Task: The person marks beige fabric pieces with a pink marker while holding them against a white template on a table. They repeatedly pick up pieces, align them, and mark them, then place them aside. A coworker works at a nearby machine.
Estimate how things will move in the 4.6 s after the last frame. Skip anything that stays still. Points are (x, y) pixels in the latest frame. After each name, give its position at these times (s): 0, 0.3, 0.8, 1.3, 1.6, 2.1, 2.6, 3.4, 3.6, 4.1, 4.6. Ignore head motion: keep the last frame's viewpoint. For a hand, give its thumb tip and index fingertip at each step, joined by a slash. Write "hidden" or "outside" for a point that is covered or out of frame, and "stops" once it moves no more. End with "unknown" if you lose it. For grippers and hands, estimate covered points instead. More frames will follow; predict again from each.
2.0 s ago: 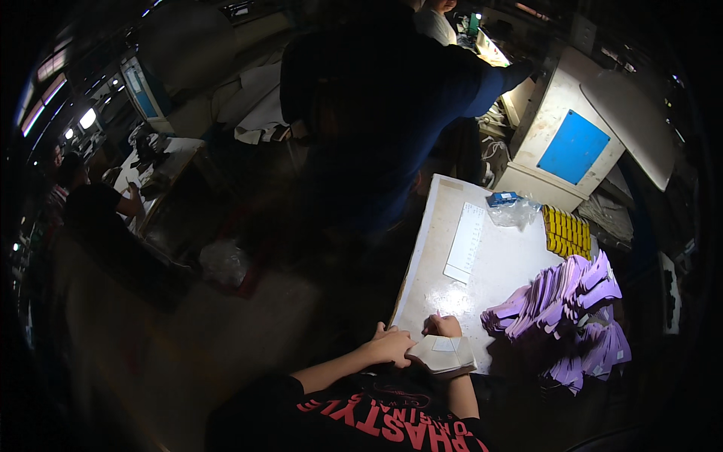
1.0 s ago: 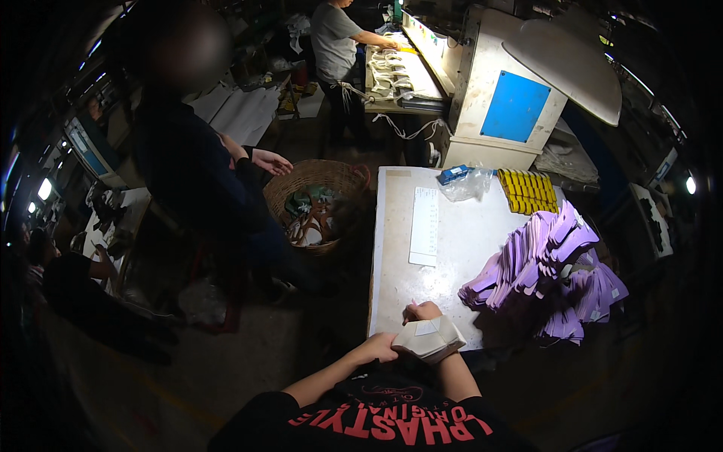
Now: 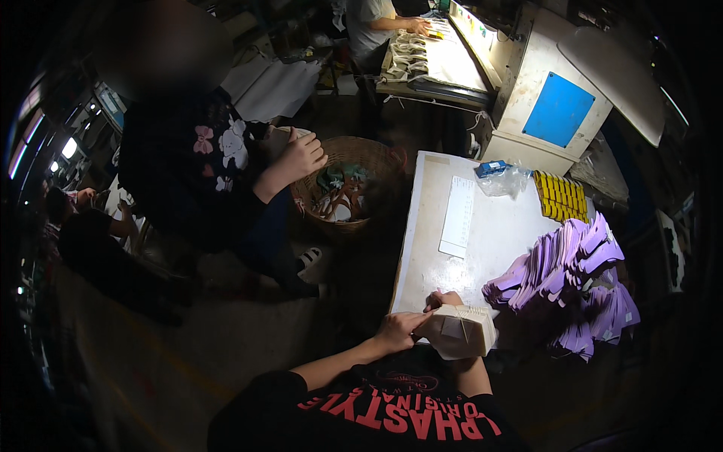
stack of beige fabric pieces: (455, 330) (456, 334) (441, 315) (420, 306) (419, 305) (416, 303) (405, 299) (405, 300) (404, 299) (413, 296) (439, 274)
left hand: (417, 331)/(435, 309) (421, 337)/(440, 311) (410, 331)/(409, 318) (396, 328)/(394, 312) (397, 327)/(395, 312) (395, 326)/(395, 311) (396, 317)/(397, 313) (396, 315)/(396, 314) (396, 315)/(396, 314) (402, 313)/(401, 311) (413, 273)/(420, 257)

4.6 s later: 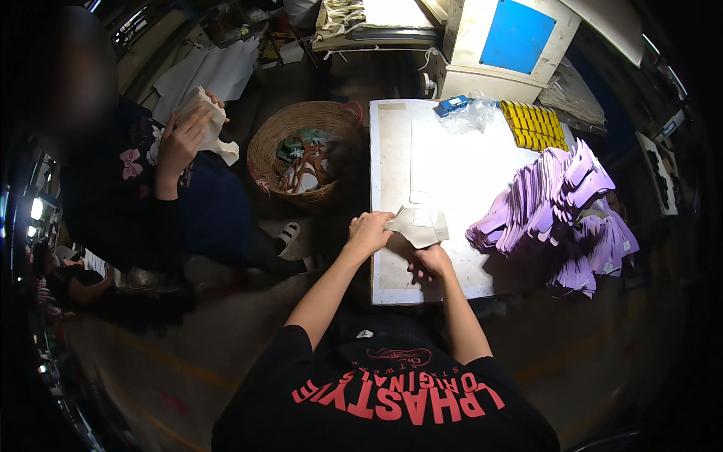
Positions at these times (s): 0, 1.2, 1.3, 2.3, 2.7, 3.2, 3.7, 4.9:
left hand: (388, 232)/(392, 213) (381, 248)/(386, 221) (382, 248)/(386, 220) (381, 249)/(383, 215) (381, 251)/(382, 215) (382, 248)/(383, 215) stops

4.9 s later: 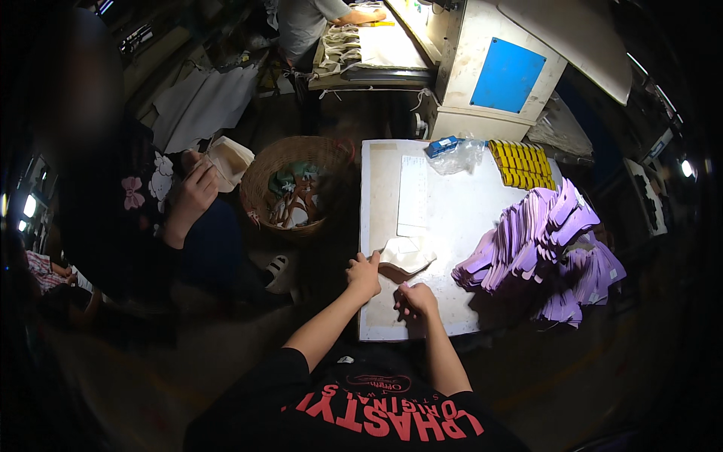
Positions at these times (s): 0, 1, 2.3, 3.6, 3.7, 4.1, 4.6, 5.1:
stack of beige fabric pieces: (404, 255) (407, 262) (400, 262) (396, 259) (395, 259) (396, 263) (394, 289) (394, 288)
pink marker: (404, 286) (405, 291) (436, 223) (401, 225) (401, 225) (399, 230) (403, 254) (403, 254)
left hand: (371, 283)/(373, 255) (368, 279)/(374, 259) (365, 278)/(368, 263) (395, 298)/(389, 263) (394, 295)/(390, 261) (377, 297)/(385, 268) (377, 314)/(386, 288) (378, 312)/(380, 282)
right hand: (401, 284)/(400, 304) (401, 290)/(401, 310) (440, 227)/(436, 221) (398, 258)/(398, 245) (398, 258)/(398, 244) (393, 258)/(396, 250) (392, 278)/(398, 274) (394, 277)/(399, 273)

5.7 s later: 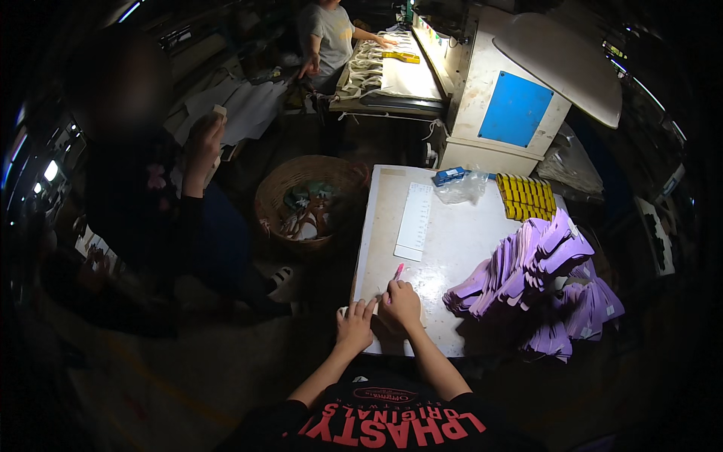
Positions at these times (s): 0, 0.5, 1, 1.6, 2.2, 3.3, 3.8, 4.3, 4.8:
left hand: (367, 328)/(372, 300) (369, 329)/(374, 299) (341, 292)/(330, 269) (369, 324)/(372, 306) (365, 320)/(371, 307) (366, 320)/(371, 307) (366, 320)/(371, 307) (366, 319)/(371, 300) (357, 309)/(348, 318)

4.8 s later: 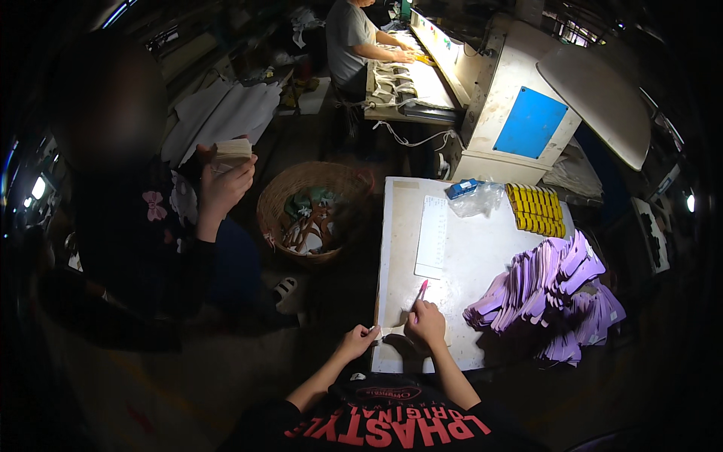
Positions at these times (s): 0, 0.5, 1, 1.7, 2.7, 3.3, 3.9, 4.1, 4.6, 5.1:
stack of beige fabric pieces: (406, 331) (405, 332) (404, 331) (403, 331) (403, 330) (403, 329) (403, 330) (402, 331) (410, 331) (421, 327)
pink marker: (423, 292) (422, 290) (421, 291) (422, 290) (422, 290) (423, 290) (421, 291) (421, 290) (424, 289) (441, 281)
left hand: (377, 328)/(366, 336) (376, 328)/(371, 340) (376, 327)/(370, 340) (374, 327)/(375, 336) (375, 328)/(372, 336) (373, 328)/(371, 338) (372, 326)/(371, 338) (372, 327)/(371, 339) (377, 330)/(368, 335) (386, 326)/(394, 302)
right hand: (412, 314)/(417, 311) (412, 314)/(417, 310) (412, 313)/(416, 311) (411, 313)/(416, 310) (411, 313)/(416, 310) (412, 312)/(416, 310) (411, 313)/(415, 310) (411, 313)/(414, 309) (414, 305)/(417, 307) (439, 286)/(441, 279)

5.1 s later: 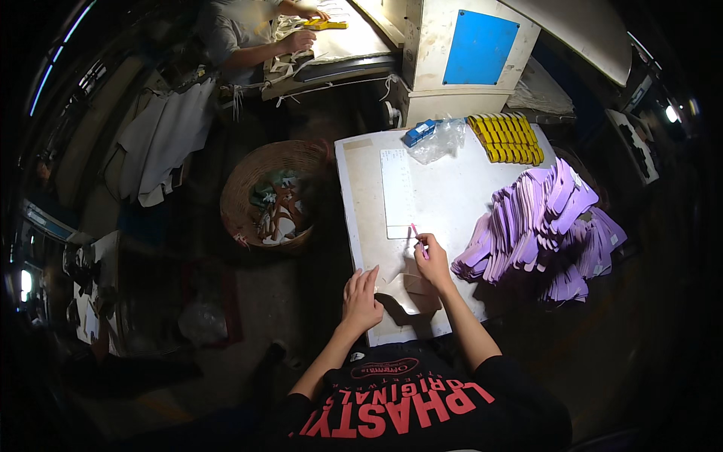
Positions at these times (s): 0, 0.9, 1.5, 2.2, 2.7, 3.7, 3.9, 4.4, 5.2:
stack of beige fabric pieces: (410, 293) (409, 296) (410, 295) (408, 299) (408, 302) (399, 294) (395, 288) (400, 287) (403, 268)
pink marker: (419, 240) (418, 218) (406, 211) (390, 198) (388, 213) (412, 258) (409, 254) (407, 252) (404, 232)
left hand: (374, 301)/(375, 274) (380, 308)/(382, 283) (380, 307)/(382, 282) (378, 305)/(382, 287) (378, 305)/(382, 288) (378, 301)/(381, 282) (378, 297)/(379, 279) (373, 288)/(375, 284) (375, 273)/(377, 267)
right hand: (418, 245)/(419, 237) (419, 222)/(417, 216) (406, 219)/(403, 209) (391, 207)/(392, 198) (394, 229)/(393, 217) (403, 287)/(406, 272) (397, 291)/(404, 267) (413, 313)/(407, 266) (414, 291)/(406, 245)

